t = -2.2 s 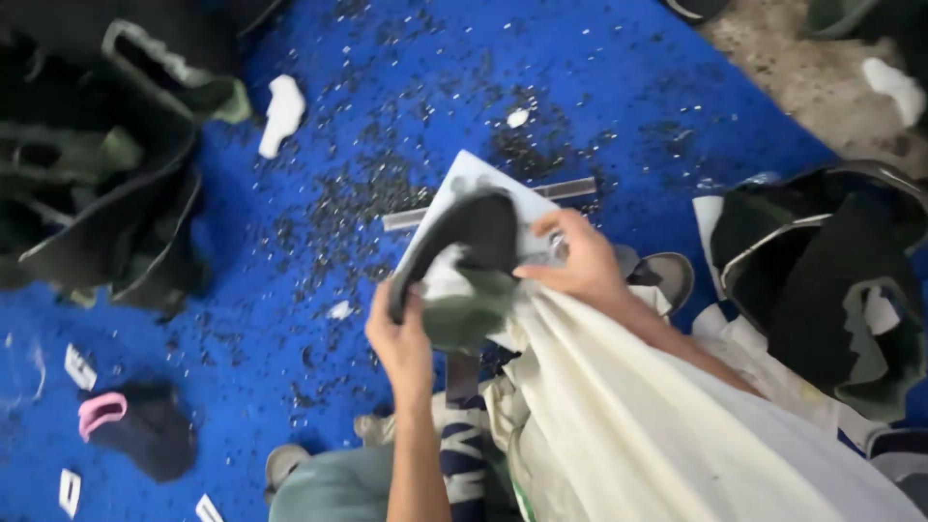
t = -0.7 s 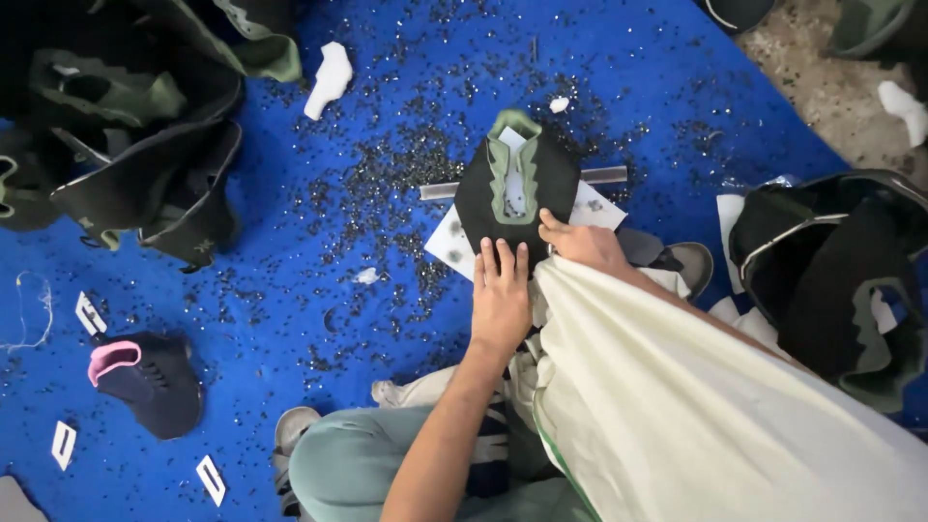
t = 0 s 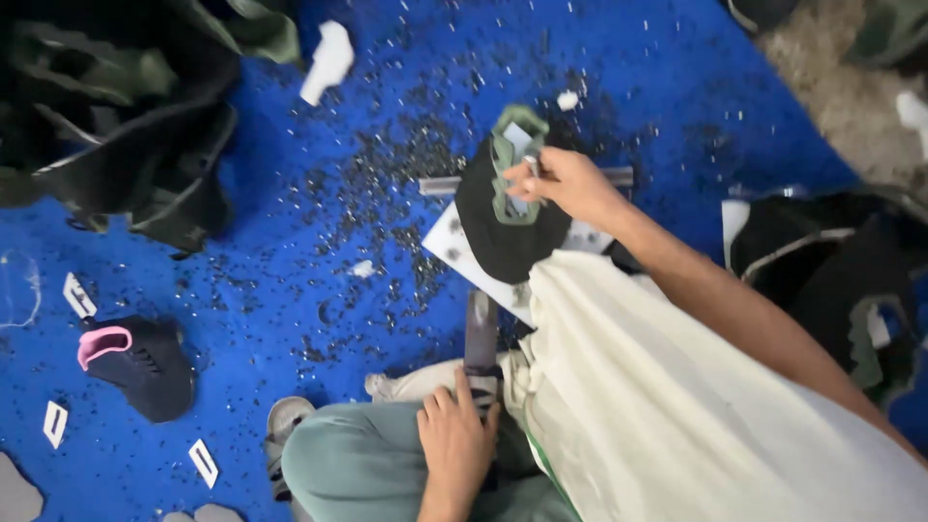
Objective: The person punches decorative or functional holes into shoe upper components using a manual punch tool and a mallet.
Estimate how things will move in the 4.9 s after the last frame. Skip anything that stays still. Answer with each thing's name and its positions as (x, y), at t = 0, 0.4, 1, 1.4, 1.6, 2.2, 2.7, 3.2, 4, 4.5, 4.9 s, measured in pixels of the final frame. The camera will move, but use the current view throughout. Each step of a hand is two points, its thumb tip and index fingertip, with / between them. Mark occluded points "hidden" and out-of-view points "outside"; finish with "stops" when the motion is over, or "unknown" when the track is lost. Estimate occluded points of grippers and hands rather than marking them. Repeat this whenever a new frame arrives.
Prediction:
small metal hole punch: (531, 165) (522, 181) (524, 172) (525, 165) (523, 203) (522, 182) (522, 163) (527, 130) (494, 182) (498, 168) (507, 150)
flat metal bar mallet with wrapped handle: (481, 370) (481, 367) (505, 285) (399, 371) (493, 306) (512, 251) (502, 253) (475, 340) (445, 400) (447, 372) (445, 324)
left hand: (499, 404)/(458, 361) (499, 413)/(461, 363) (511, 325)/(490, 317) (488, 357)/(441, 337) (513, 313)/(485, 297) (520, 297)/(490, 278) (521, 278)/(488, 257) (519, 296)/(487, 284) (499, 358)/(454, 347) (498, 330)/(446, 323) (502, 314)/(462, 305)
right hand: (525, 190)/(517, 185) (520, 196)/(518, 198) (531, 223)/(510, 207) (519, 177)/(514, 181) (521, 199)/(507, 191) (526, 181)/(513, 173) (525, 157)/(516, 153) (521, 137)/(518, 141) (493, 193)/(480, 189) (495, 174)/(485, 174) (501, 142)/(496, 148)

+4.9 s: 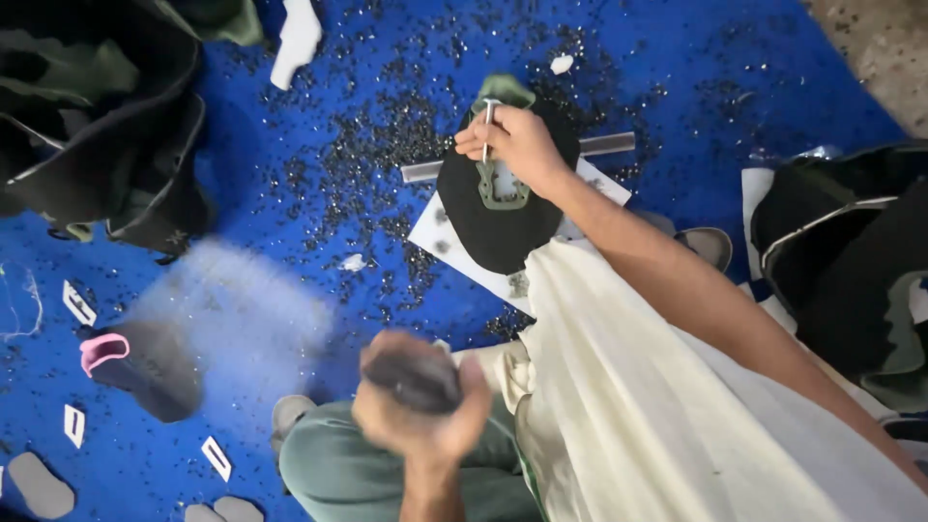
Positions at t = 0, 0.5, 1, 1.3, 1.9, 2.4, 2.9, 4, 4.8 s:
black shoe upper with green trim: (887, 293) (887, 293) (887, 293) (887, 293) (887, 293) (740, 92) (506, 91) (514, 165) (514, 165)
small metal hole punch: (487, 128) (491, 106) (496, 91) (475, 127) (764, 197) (656, 222) hidden (516, 154) (517, 153)
flat metal bar mallet with wrapped handle: (399, 374) (425, 342) (418, 307) (441, 264) (468, 350) (468, 350) (468, 350) (467, 347) (503, 277)
left hand: (475, 341)/(429, 334) (481, 327)/(427, 319) (470, 314)/(433, 312) (474, 263)/(436, 253) (459, 260)/(422, 228) outside (451, 101)/(442, 79) (483, 378)/(442, 323) (520, 311)/(488, 301)
right hand: (480, 118)/(475, 126) (484, 92)/(474, 99) (490, 83)/(484, 96) (473, 130)/(469, 124) (737, 198)/(736, 180) (660, 214)/(669, 213) (534, 117)/(532, 53) (508, 168)/(507, 171) (520, 202)/(500, 186)

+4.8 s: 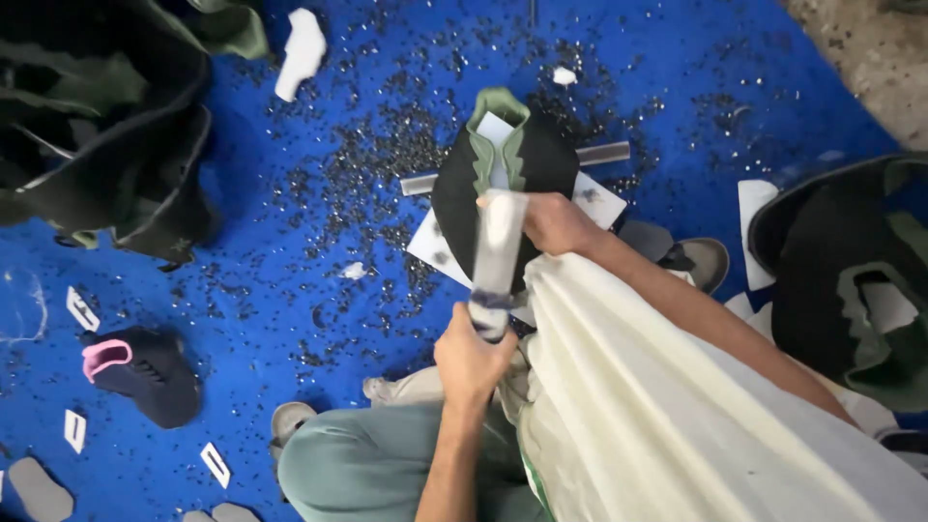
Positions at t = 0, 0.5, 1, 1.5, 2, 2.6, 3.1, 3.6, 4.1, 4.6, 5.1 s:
small metal hole punch: (508, 166) (509, 165) (507, 137) (512, 125) (514, 110) (500, 133) hidden hidden hidden hidden (472, 129)
flat metal bar mallet with wrapped handle: (492, 294) (405, 479) (373, 437) (394, 400) (406, 335) (422, 336) (458, 285) (462, 283) (458, 273) (456, 252) (415, 336)
left hand: (509, 329)/(476, 318) (478, 414)/(421, 386) (476, 362)/(432, 361) (482, 355)/(436, 356) (474, 331)/(433, 328) (468, 344)/(435, 346) (482, 317)/(452, 309) (481, 317)/(452, 301) (481, 296)/(451, 290) (476, 290)/(447, 281) (467, 312)/(431, 292)
right hand: (510, 216)/(490, 199) (504, 177)/(498, 177) (500, 145)/(495, 144) (509, 116)/(503, 121) (508, 100)/(504, 108) (494, 129)/(489, 134) (472, 199)/(458, 193) (472, 187)/(457, 180) (471, 169)/(456, 158) (471, 149)/(462, 140) (475, 137)/(466, 132)

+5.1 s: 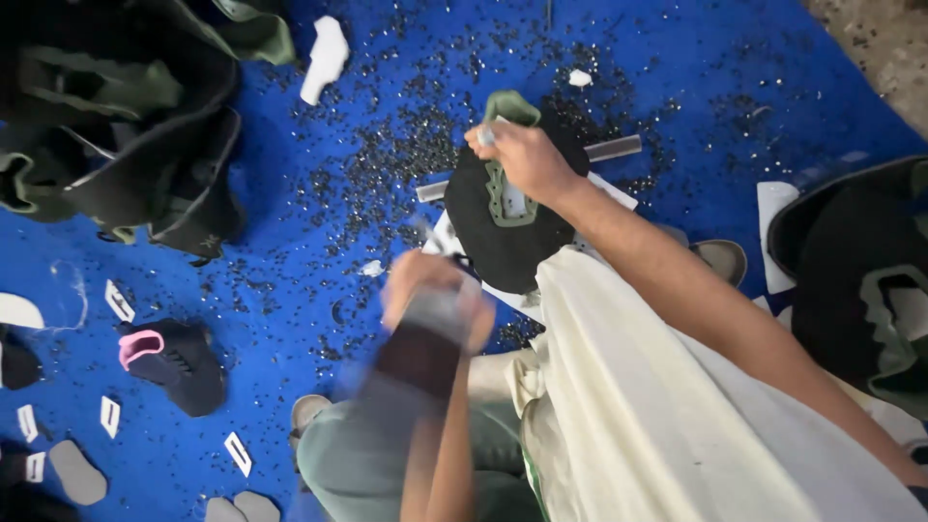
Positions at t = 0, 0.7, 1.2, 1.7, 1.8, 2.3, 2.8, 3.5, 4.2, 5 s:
black shoe upper with green trim: (512, 196) (516, 162) hidden hidden hidden hidden hidden hidden hidden hidden
black shoe upper with green trim: (874, 297) (874, 297) (874, 297) (874, 297) (874, 297) (874, 297) (832, 253) (505, 153) (503, 171) (515, 167)
small metal hole punch: (486, 136) (604, 139) (596, 163) (620, 170) (620, 168) (669, 157) (845, 254) (584, 173) (554, 167) (528, 162)
flat metal bar mallet with wrapped handle: (428, 331) (468, 352) stops
white square punching board: (525, 232) (525, 232) (513, 191) (521, 204) (524, 205) (544, 191) (524, 213) (519, 196) stops
steel rail base: (528, 170) (528, 170) (528, 170) (513, 161) (522, 163) (544, 151) (517, 173) (521, 153) stops
left hand: (478, 309)/(444, 290) (455, 146)/(441, 145) (469, 213)/(432, 176) (475, 216)/(432, 163) (477, 217)/(437, 163) (487, 196)/(456, 153) (473, 213)/(442, 182) (464, 197)/(458, 181) (485, 264)/(506, 218) (481, 399)/(445, 343)
right hand: (489, 143)/(480, 139) (590, 140)/(578, 132) (595, 173)/(580, 159) (619, 172)/(605, 147) (624, 174)/(610, 150) (664, 160)/(660, 143) (814, 266)/(839, 246) (568, 212)/(545, 173) (564, 242)/(543, 200) (520, 178)/(520, 181)

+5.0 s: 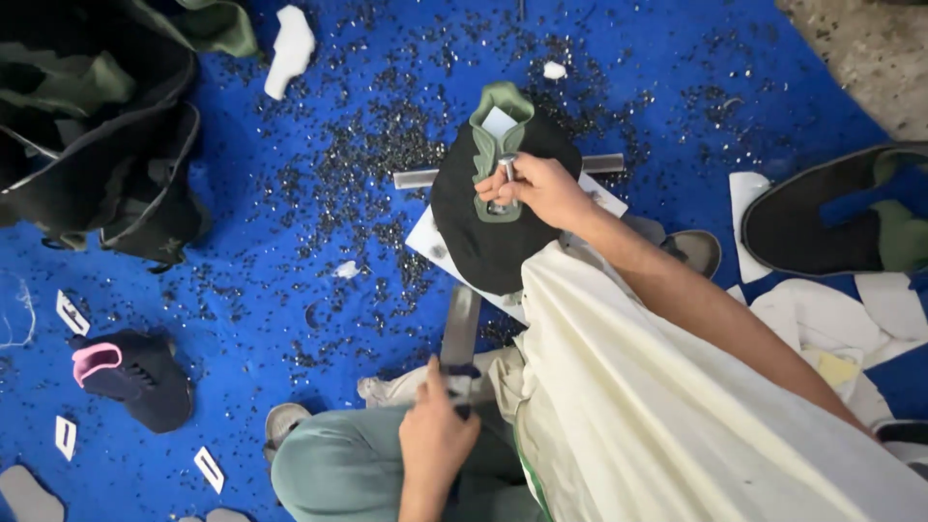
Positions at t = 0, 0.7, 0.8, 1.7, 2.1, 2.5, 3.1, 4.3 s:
small metal hole punch: (509, 171) (513, 193) (530, 142) (505, 151) (511, 122) (522, 100) (547, 86) (488, 133)
flat metal bar mallet with wrapped handle: (457, 370) (479, 300) (458, 309) (411, 427) (392, 393) (454, 288) (434, 310) (426, 314)
left hand: (468, 417)/(428, 360) (500, 333)/(470, 321) (490, 341)/(457, 331) (474, 351)/(429, 348) (475, 349)/(417, 339) (490, 308)/(456, 299) (477, 323)/(439, 319) (476, 325)/(442, 325)
right hand: (501, 187)/(501, 190) (511, 192)/(496, 184) (516, 158)/(507, 160) (500, 163)/(489, 160) (502, 119)/(496, 123) (512, 108)/(504, 113) (529, 91)/(516, 104) (474, 146)/(467, 147)

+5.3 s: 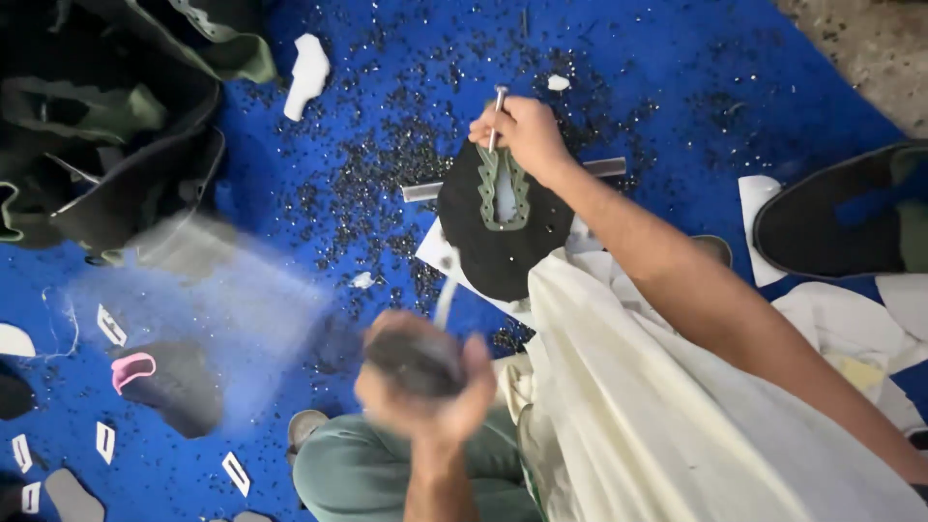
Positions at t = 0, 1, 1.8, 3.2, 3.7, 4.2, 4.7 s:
black shoe upper with green trim: (505, 203) (488, 149) hidden hidden hidden hidden hidden
black shoe upper with green trim: (850, 213) (850, 213) (495, 192) stops
small metal hole punch: (496, 117) (742, 155) (571, 156) (504, 171) (509, 222) (517, 164) (515, 141)
flat metal bar mallet with wrapped handle: (399, 355) (476, 371) (476, 371) (456, 378) (481, 307) (372, 453) (381, 385)
left hand: (480, 332)/(426, 339) (415, 123)/(404, 110) (456, 175)/(446, 159) (481, 423)/(442, 374) (509, 334)/(476, 311) (468, 393)/(409, 394) (465, 357)/(419, 348)
right hand: (490, 108)/(482, 119) (753, 164)/(730, 144) (535, 181)/(538, 140) (503, 190)/(501, 193) (509, 213)/(491, 207) (513, 174)/(504, 177) (509, 140)/(504, 145)

